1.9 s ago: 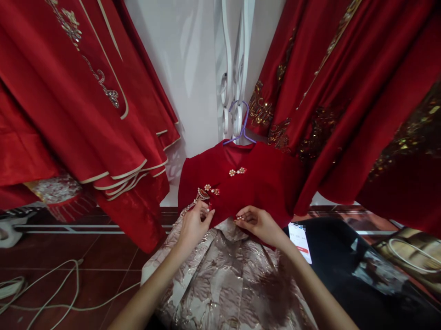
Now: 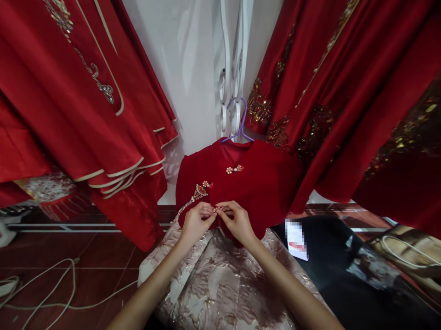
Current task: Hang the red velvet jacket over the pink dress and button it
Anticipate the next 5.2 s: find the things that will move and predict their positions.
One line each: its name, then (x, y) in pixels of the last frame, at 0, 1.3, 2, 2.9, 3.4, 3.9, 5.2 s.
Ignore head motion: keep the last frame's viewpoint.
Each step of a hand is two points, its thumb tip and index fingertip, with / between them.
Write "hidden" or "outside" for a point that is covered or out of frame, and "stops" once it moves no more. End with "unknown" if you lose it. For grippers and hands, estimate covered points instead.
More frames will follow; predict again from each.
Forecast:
red velvet jacket: (238, 186) (239, 185) (240, 186) (239, 186) (240, 185) (242, 189) (256, 192)
left hand: (216, 214)/(213, 210) (212, 215)/(210, 213) (213, 215)/(209, 209) (216, 200)/(218, 201) (208, 190)/(211, 190) (229, 178)/(230, 177) (186, 158)/(188, 153)
right hand: (220, 211)/(216, 207) (223, 220)/(222, 211) (220, 222)/(220, 213) (233, 226)/(234, 216) (231, 227)/(234, 219) (234, 245)/(236, 236) (266, 161)/(278, 160)

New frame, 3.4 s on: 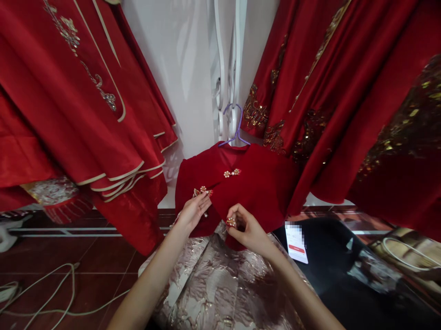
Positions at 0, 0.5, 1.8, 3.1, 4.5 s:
red velvet jacket: (236, 188) (238, 191) (251, 195) (182, 217) (173, 227)
pink brocade dress: (220, 280) (220, 280) (220, 280) (225, 262) (229, 273)
left hand: (207, 193)/(209, 192) (226, 181)/(227, 179) (185, 162)/(186, 157) (180, 197)/(187, 191) (243, 198)/(241, 198)
right hand: (228, 228)/(230, 221) (231, 246)/(233, 237) (262, 164)/(274, 163) (272, 178)/(281, 179) (301, 189)/(292, 182)

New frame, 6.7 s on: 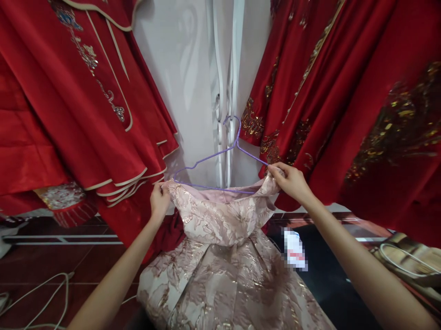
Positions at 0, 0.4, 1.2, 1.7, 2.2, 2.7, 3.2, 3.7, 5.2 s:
red velvet jacket: (172, 232) (172, 232) (172, 232) (172, 232) (179, 226) (178, 227) (218, 164) (217, 172) (238, 175)
left hand: (166, 184)/(168, 185) (178, 171)/(180, 172) (189, 171)/(188, 172) (178, 159)/(182, 168) (185, 209)/(186, 208) (181, 213)/(180, 209) (195, 137)/(195, 134) (210, 155)/(210, 153) (214, 154)/(209, 156)
right hand: (270, 168)/(267, 172) (270, 166)/(270, 171) (266, 163)/(268, 169) (270, 160)/(272, 172) (265, 157)/(262, 165) (261, 157)/(259, 158) (256, 145)/(251, 150) (236, 183)/(235, 183) (300, 172)/(290, 166)

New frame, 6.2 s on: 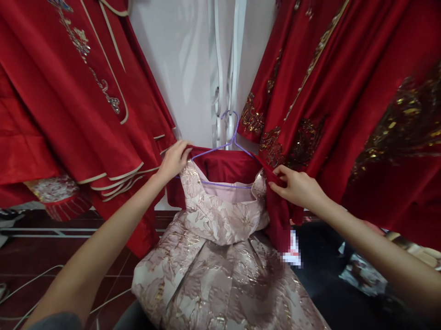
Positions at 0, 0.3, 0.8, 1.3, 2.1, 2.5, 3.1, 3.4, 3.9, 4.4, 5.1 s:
red velvet jacket: (234, 170) (236, 171) (236, 170) (248, 185) (240, 198) (239, 198) (237, 198) (238, 199) (238, 199) (238, 194) (234, 189)
left hand: (191, 150)/(195, 146) (187, 161)/(186, 156) (192, 175)/(193, 172) (222, 175)/(221, 171) (220, 191)/(217, 180) (218, 193)/(221, 185) (224, 187)/(225, 185) (225, 187)/(226, 187) (228, 186)/(230, 182) (204, 216)/(212, 208) (209, 212)/(212, 206)
right hand: (271, 183)/(275, 178) (270, 187)/(272, 171) (265, 186)/(267, 188) (231, 180)/(233, 183) (231, 191)/(237, 188) (229, 187)/(234, 184) (228, 184)/(233, 180) (227, 185)/(234, 180) (231, 183)/(237, 173) (214, 220)/(217, 203) (247, 213)/(250, 208)

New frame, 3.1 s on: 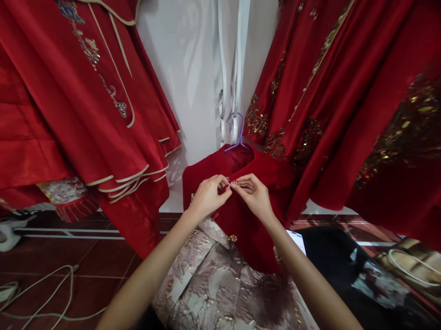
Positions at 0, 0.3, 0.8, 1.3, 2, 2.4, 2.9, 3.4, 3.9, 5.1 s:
red velvet jacket: (243, 200) (243, 201) (243, 201) (243, 196) (239, 191) (240, 195) stops
left hand: (229, 189)/(229, 186) (230, 189)/(231, 189) (232, 188)/(235, 184) (209, 218)/(216, 211) (214, 215)/(216, 208) (227, 234)/(234, 226) (207, 209)/(205, 191) (207, 196)/(205, 186) (203, 195)/(203, 189) (201, 198)/(200, 189)
right hand: (233, 186)/(238, 182) (232, 187)/(239, 182) (236, 185)/(241, 175) (219, 222)/(221, 205) (253, 216)/(256, 210) (234, 217)/(233, 217) (222, 227)/(219, 209) (211, 208)/(211, 198) (211, 196)/(210, 191) (214, 193)/(211, 191)

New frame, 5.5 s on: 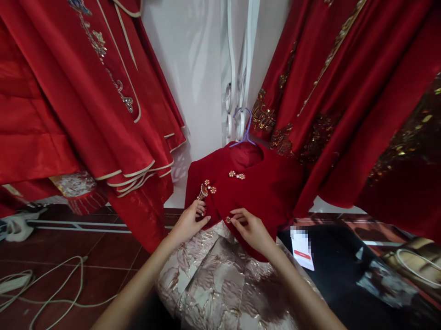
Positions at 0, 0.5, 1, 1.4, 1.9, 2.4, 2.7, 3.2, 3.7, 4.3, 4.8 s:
left hand: (210, 218)/(207, 209) (200, 209)/(198, 205) (222, 225)/(221, 214) (217, 224)/(216, 219) (225, 227)/(222, 218) (219, 219)/(222, 217) (212, 211)/(215, 204) (219, 223)/(221, 218) (220, 223)/(221, 221) (223, 223)/(221, 222) (216, 191)/(217, 190)
right hand: (233, 222)/(232, 218) (229, 226)/(234, 222) (234, 222)/(236, 215) (229, 222)/(227, 219) (231, 220)/(229, 218) (226, 216)/(224, 217) (235, 216)/(230, 213) (234, 222)/(231, 218) (228, 223)/(229, 222) (226, 223)/(228, 222) (234, 220)/(236, 220)

